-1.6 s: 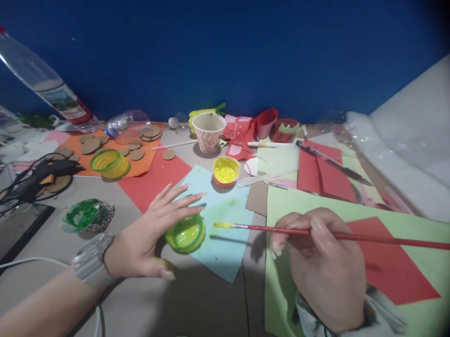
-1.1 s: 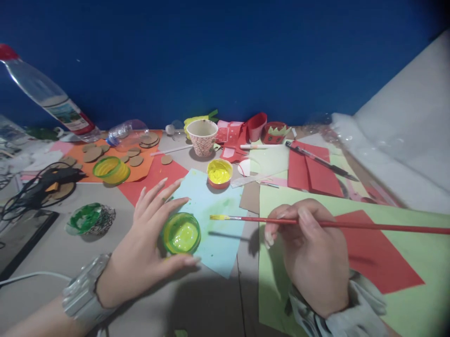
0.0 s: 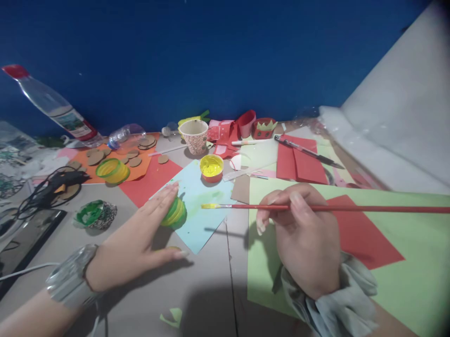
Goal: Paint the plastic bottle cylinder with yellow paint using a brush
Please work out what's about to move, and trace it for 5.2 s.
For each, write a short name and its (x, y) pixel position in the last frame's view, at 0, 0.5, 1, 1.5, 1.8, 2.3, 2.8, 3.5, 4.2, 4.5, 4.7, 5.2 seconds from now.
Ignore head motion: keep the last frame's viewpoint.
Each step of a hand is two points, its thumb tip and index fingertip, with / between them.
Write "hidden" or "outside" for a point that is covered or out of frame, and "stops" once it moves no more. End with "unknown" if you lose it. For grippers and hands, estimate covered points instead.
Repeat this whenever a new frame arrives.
red-handled paintbrush: (323, 208) (281, 222) (246, 226) (232, 226) (227, 228) (224, 228) (228, 231) (229, 232) (231, 233) (237, 227) (232, 233) (237, 225)
green and yellow plastic bottle cylinder: (173, 212) (156, 216) stops
large red paper sheet: (357, 232) (357, 232) (325, 232) (312, 229) (308, 229) (308, 240) hidden hidden hidden hidden (288, 243) (283, 224)
left hand: (184, 252)/(180, 189) (151, 251)/(164, 207) (140, 264)/(162, 194) (142, 272)/(166, 195) (143, 275)/(166, 194) unknown
right hand: (286, 186)/(278, 205) (241, 210)/(229, 219) (223, 223)/(208, 224) (215, 224)/(201, 220) (212, 227)/(200, 227) (207, 224)/(200, 222) (215, 231)/(200, 228) (218, 230)/(204, 232) (222, 233)/(205, 230) (224, 230)/(207, 225) (221, 235)/(203, 231) (227, 229)/(210, 222)

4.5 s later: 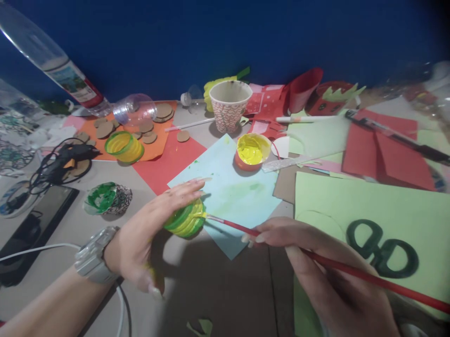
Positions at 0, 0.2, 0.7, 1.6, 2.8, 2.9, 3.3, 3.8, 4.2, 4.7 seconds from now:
red-handled paintbrush: (316, 257) (311, 268) (316, 255) (318, 253) (315, 263) (314, 264) (314, 247) (313, 268) (317, 243) (361, 201)
green and yellow plastic bottle cylinder: (186, 216) (187, 217) (186, 217) (186, 218) (186, 218) (186, 218) (188, 217) (188, 218) (187, 218) (190, 238)
large red paper sheet: hidden (434, 312) (424, 275) outside stops
left hand: (147, 329)/(202, 195) (148, 332)/(201, 193) (150, 330)/(201, 193) (157, 326)/(203, 193) (155, 324)/(201, 193) unknown
right hand: (281, 249)/(264, 245) (279, 258)/(260, 257) (286, 248)/(268, 241) (289, 241)/(268, 240) (280, 251)/(262, 250) (280, 249)/(263, 256) (283, 237)/(264, 231) (280, 256)/(263, 259) (290, 233)/(272, 231) (355, 184)/(324, 200)

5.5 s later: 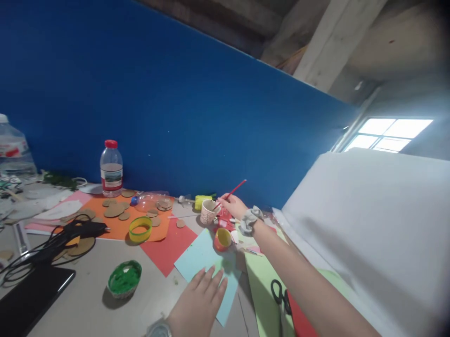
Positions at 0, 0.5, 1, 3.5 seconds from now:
red-handled paintbrush: (229, 195) (216, 186) (233, 184) (219, 189)
left hand: (224, 312)/(228, 280) (224, 301)/(229, 281) (224, 301)/(229, 282) unknown
right hand: (219, 195)/(219, 191) (205, 192)/(207, 188) (223, 185)/(225, 181) (213, 192)/(215, 190)

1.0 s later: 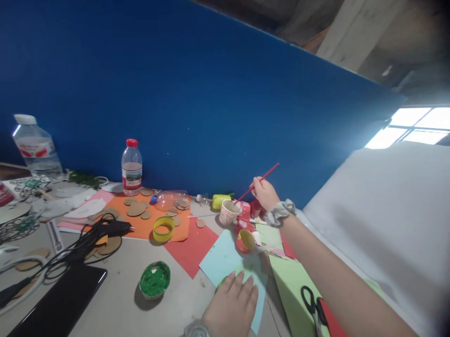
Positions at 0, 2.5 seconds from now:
red-handled paintbrush: (256, 183) (241, 188)
right hand: (245, 184)/(246, 180) (235, 192)/(236, 189)

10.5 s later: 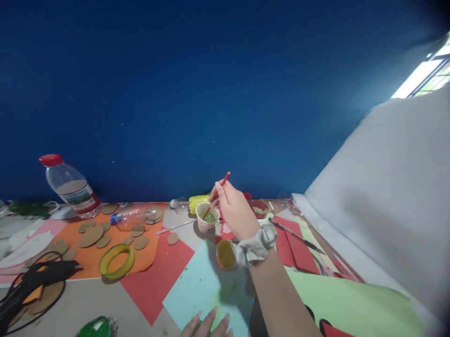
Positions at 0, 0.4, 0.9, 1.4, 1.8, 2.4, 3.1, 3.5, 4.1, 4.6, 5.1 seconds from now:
red-handled paintbrush: (217, 194) (222, 196) (220, 199) (221, 203) (228, 204) (223, 203) (223, 203) (222, 200) (235, 196) stops
right hand: (218, 183)/(214, 196) (221, 184)/(219, 194) (217, 186)/(217, 189) (216, 201)/(220, 193) (228, 193)/(229, 205) (226, 192)/(223, 200) (224, 192)/(220, 200) (222, 191)/(218, 199) (242, 186)/(233, 195) (244, 186)/(236, 192) (244, 186)/(235, 192)

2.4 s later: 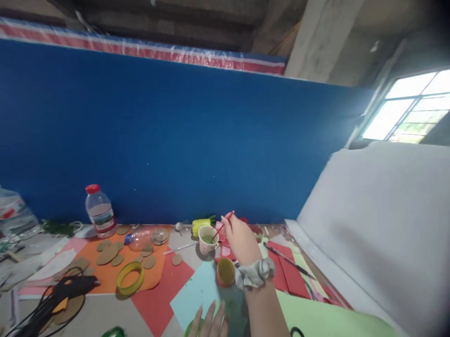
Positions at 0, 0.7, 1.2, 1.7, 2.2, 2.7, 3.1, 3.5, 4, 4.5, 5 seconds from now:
red-handled paintbrush: (222, 226) (222, 225) (222, 223) (231, 220) stops
right hand: (225, 216)/(222, 223) (223, 217)/(220, 223) (221, 216)/(218, 222) (236, 212)/(230, 219) (238, 212)/(233, 217) (238, 213)/(232, 217) (235, 209)/(229, 217) (233, 210)/(231, 221) (233, 211)/(229, 216) (230, 211)/(227, 219) (231, 214)/(226, 219)

